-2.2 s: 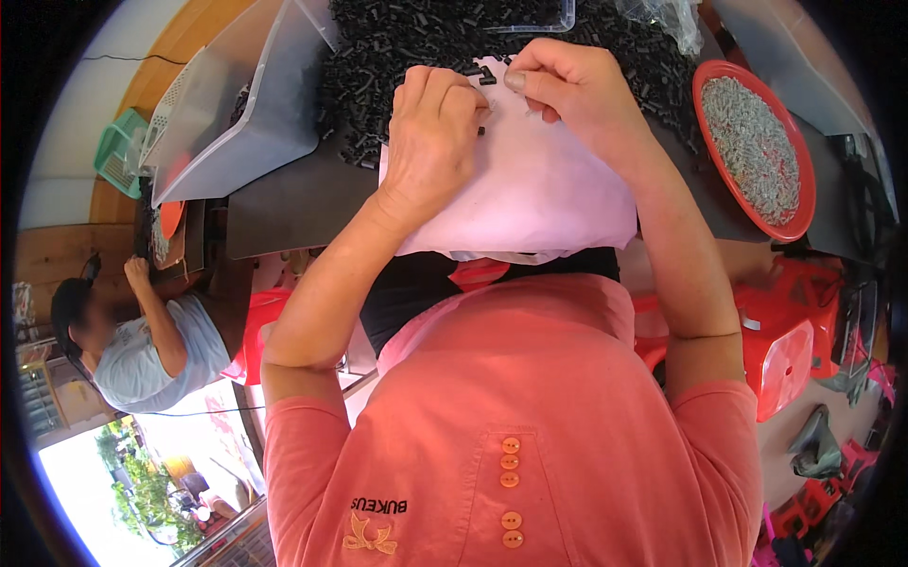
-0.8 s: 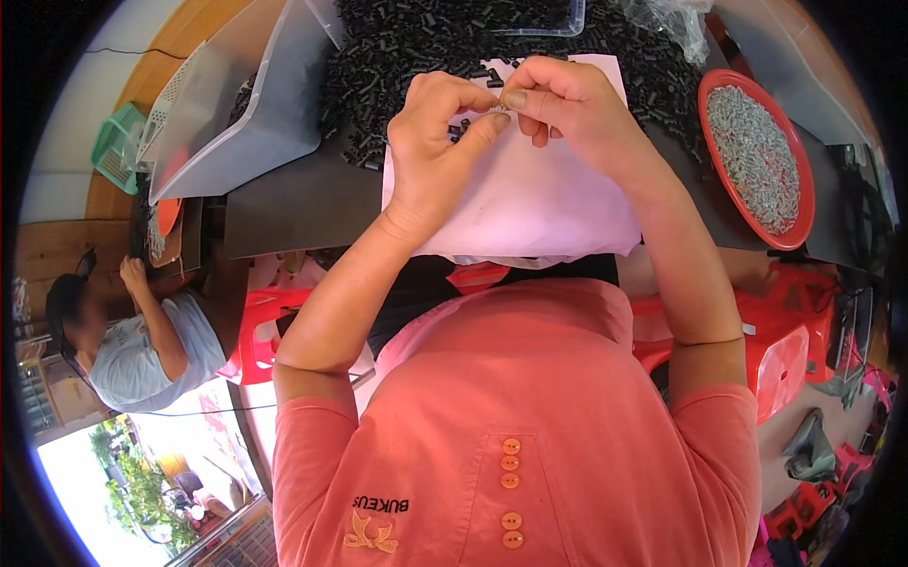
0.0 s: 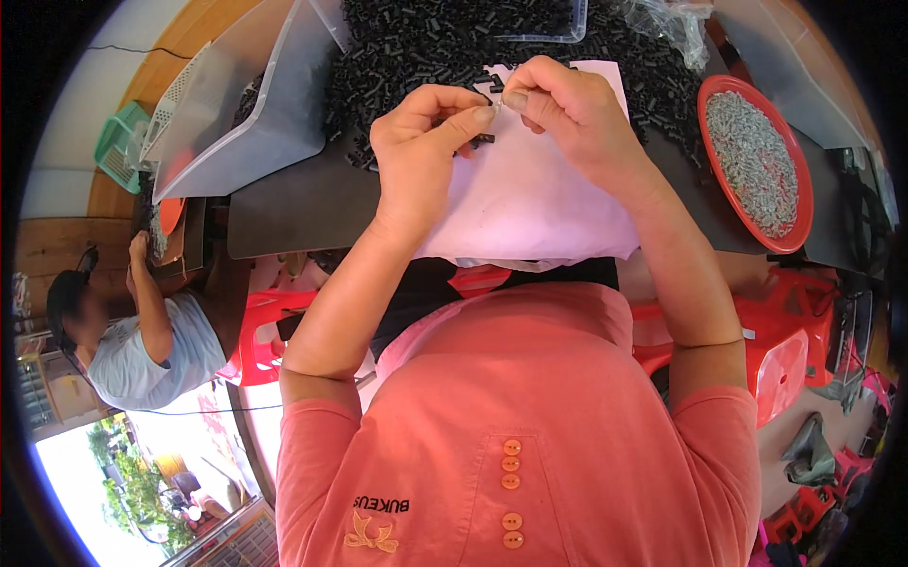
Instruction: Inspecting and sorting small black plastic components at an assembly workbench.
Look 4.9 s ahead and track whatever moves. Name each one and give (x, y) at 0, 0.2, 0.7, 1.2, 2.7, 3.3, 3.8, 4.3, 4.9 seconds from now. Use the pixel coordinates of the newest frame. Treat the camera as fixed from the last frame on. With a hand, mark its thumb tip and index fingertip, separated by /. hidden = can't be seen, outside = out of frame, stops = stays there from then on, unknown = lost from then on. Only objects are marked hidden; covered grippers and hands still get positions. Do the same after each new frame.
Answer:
small silver wire springs: (497, 103) (496, 106) (500, 108) (492, 114) (458, 125) (453, 127) (473, 121) (495, 115) (495, 125)
left hand: (485, 108)/(483, 109) (492, 116)/(486, 115) (487, 109)/(498, 121) (479, 117)/(487, 115) (448, 129)/(453, 129) (447, 135)/(448, 134) (472, 135)/(467, 135) (490, 136)/(488, 120) (488, 133)/(477, 124)
right hand: (519, 97)/(519, 102) (518, 98)/(518, 102) (521, 101)/(515, 95) (522, 113)/(505, 104) (465, 138)/(476, 120) (463, 133)/(464, 121) (483, 133)/(484, 123) (510, 110)/(511, 117) (513, 127)/(513, 130)

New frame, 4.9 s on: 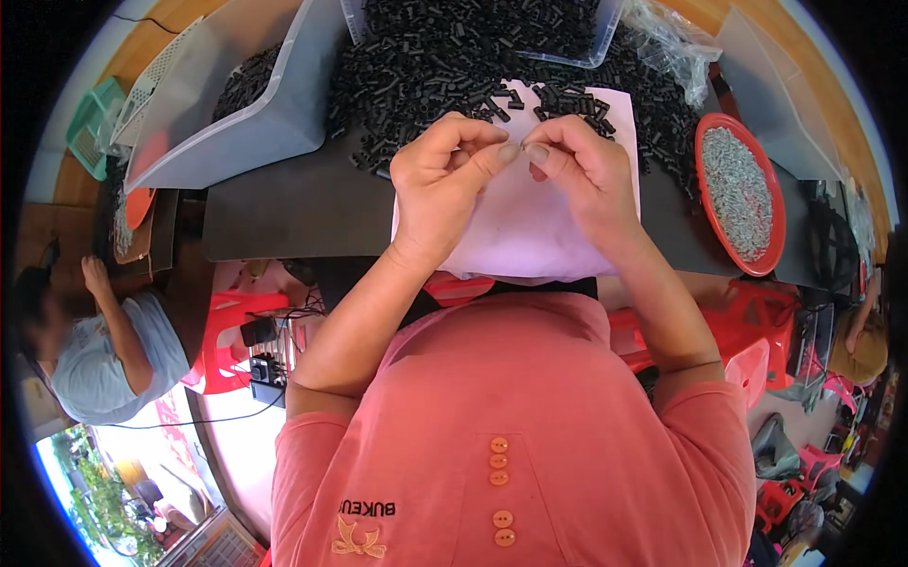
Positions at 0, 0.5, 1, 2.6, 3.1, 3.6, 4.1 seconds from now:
left hand: (511, 152)/(500, 141) (514, 157)/(510, 145) (517, 160)/(514, 147) (512, 166)/(508, 159) stops
right hand: (535, 150)/(533, 151) (530, 155)/(531, 155) (531, 156)/(535, 153) (538, 150)/(536, 162) (535, 153)/(532, 162) (536, 166)/(530, 149) (545, 171)/(534, 151)

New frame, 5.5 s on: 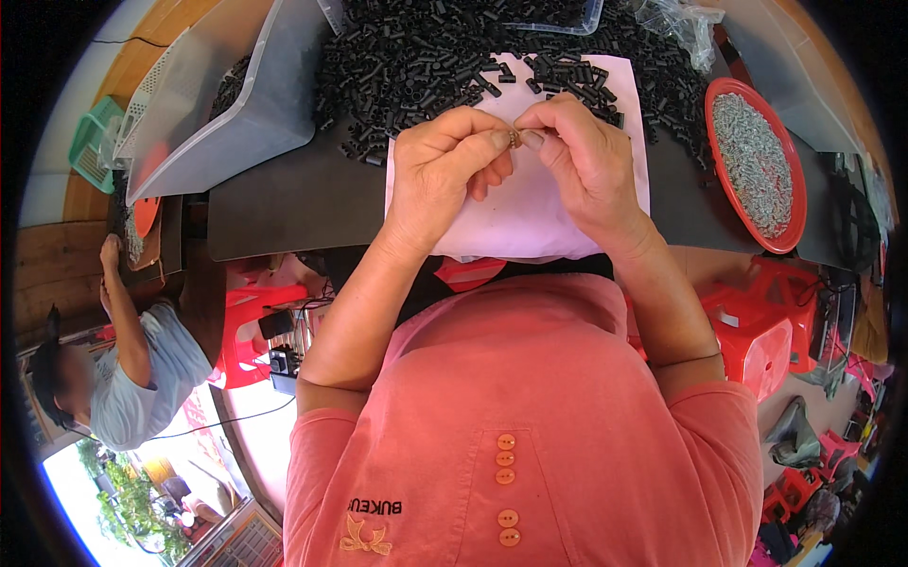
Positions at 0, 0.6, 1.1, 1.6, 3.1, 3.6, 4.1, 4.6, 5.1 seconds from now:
small silver wire springs: (516, 137) (519, 133) (522, 128) (518, 128) (521, 130) (531, 120) hidden hidden hidden
left hand: (498, 133)/(512, 143) (503, 137)/(516, 138) (513, 137)/(519, 133) (512, 141)/(517, 135) (508, 136)/(510, 141) (499, 131)/(500, 131) (508, 143)/(517, 134) (529, 118)/(533, 113) (567, 153)/(565, 150)
right hand: (545, 141)/(532, 128) (546, 135)/(533, 123) (548, 129)/(537, 119) (545, 130)/(536, 120) (542, 132)/(534, 122) (559, 125)/(544, 110) (637, 133)/(640, 115) (624, 155)/(621, 138) (606, 159)/(605, 148)

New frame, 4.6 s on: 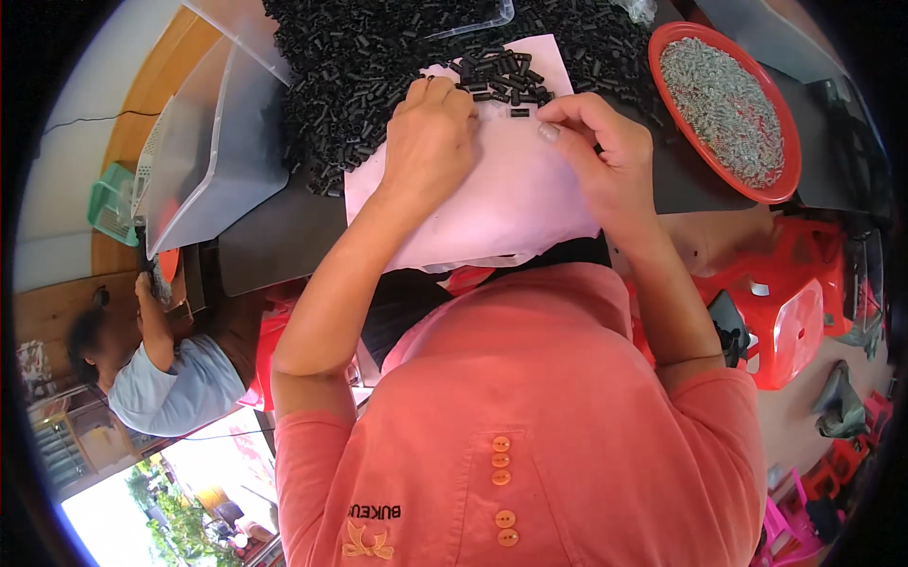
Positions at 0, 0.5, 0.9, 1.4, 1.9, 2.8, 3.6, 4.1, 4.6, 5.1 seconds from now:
small black plastic clip piece: hidden hidden hidden hidden hidden (442, 141) (463, 179) (446, 193) (411, 161) (405, 165)
left hand: (467, 120)/(470, 115) (492, 147)/(491, 144) (485, 163)/(480, 156) (369, 162)/(369, 153) (428, 137)/(434, 120) (419, 132)/(443, 131) (450, 181)/(463, 179) (437, 192)/(443, 190) (405, 166)/(408, 157) (403, 173)/(408, 159)
right hand: (559, 132)/(550, 116) (535, 142)/(525, 131) (521, 169)/(511, 163) (536, 157)/(524, 149) (536, 160)/(526, 153) (482, 143)/(470, 136) (487, 173)/(472, 163) (489, 198)/(450, 183) (429, 91)/(423, 91) (446, 92)/(431, 90)

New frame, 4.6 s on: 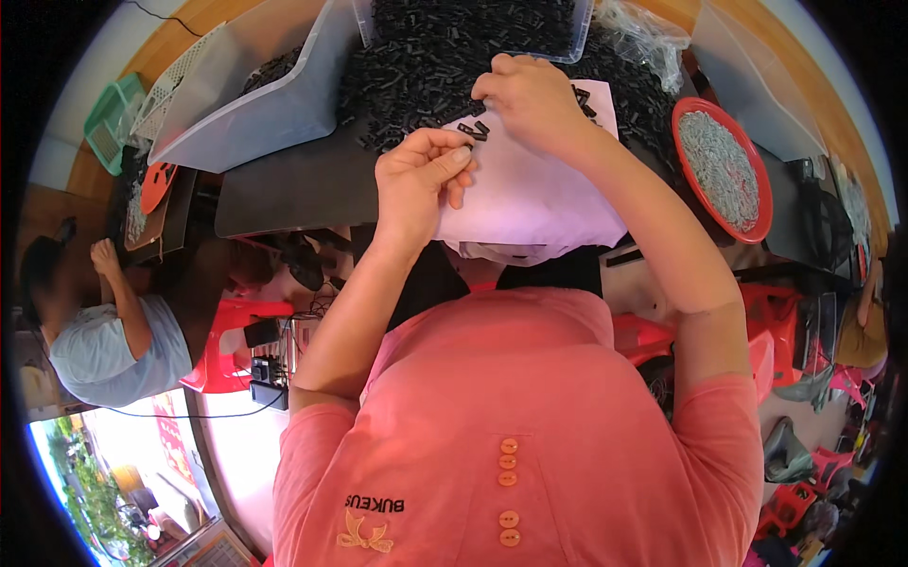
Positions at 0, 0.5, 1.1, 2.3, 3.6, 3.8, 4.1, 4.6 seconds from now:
small black plastic clip piece: (470, 147) (467, 148) (467, 144) (472, 114) (474, 124) (472, 122) (470, 118) (464, 112)
left hand: (464, 150)/(467, 144) (464, 153)/(470, 144) (459, 147)/(465, 141) (471, 120)/(470, 115) (472, 127)/(472, 123) (470, 126)/(469, 122) (463, 117)/(465, 115) (460, 116)/(461, 109)
right hand: (493, 96)/(487, 95) (500, 104)/(487, 98) (496, 101)/(496, 97) (492, 105)/(474, 98) (480, 114)/(461, 96) (479, 110)/(458, 95) (475, 104)/(465, 90) (467, 104)/(467, 101)

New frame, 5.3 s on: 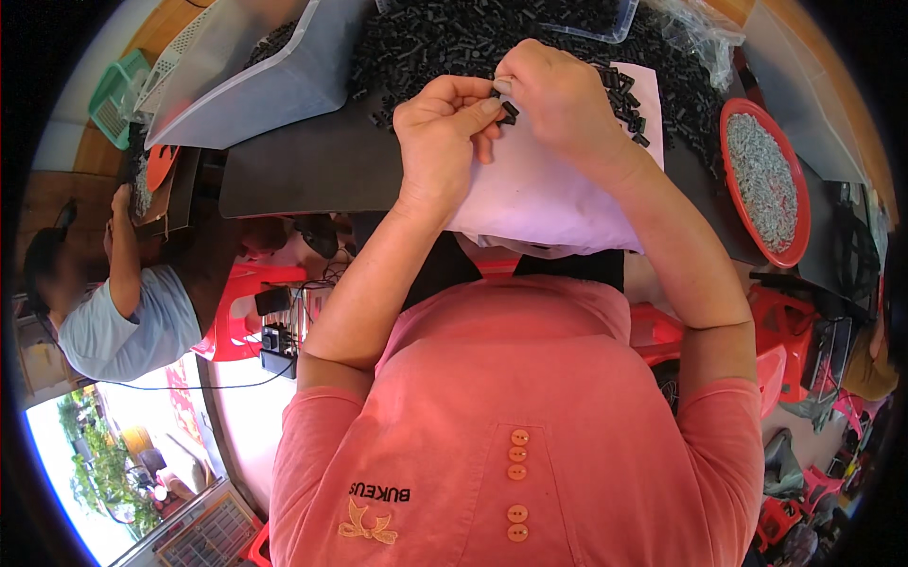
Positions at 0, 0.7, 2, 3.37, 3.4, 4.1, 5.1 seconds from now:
small black plastic clip piece: hidden hidden hidden hidden hidden (539, 85) (523, 103)
left hand: (493, 100)/(492, 90) (484, 93)/(486, 85) (492, 101)/(497, 105) (503, 104)/(511, 96) (503, 104)/(511, 96) (528, 81)/(531, 88) (511, 104)/(521, 94)
right hand: (499, 94)/(510, 77) (506, 78)/(500, 71) (491, 113)/(509, 109) (582, 57)/(582, 51) (583, 58)/(584, 52) (555, 92)/(543, 75) (546, 115)/(546, 98)

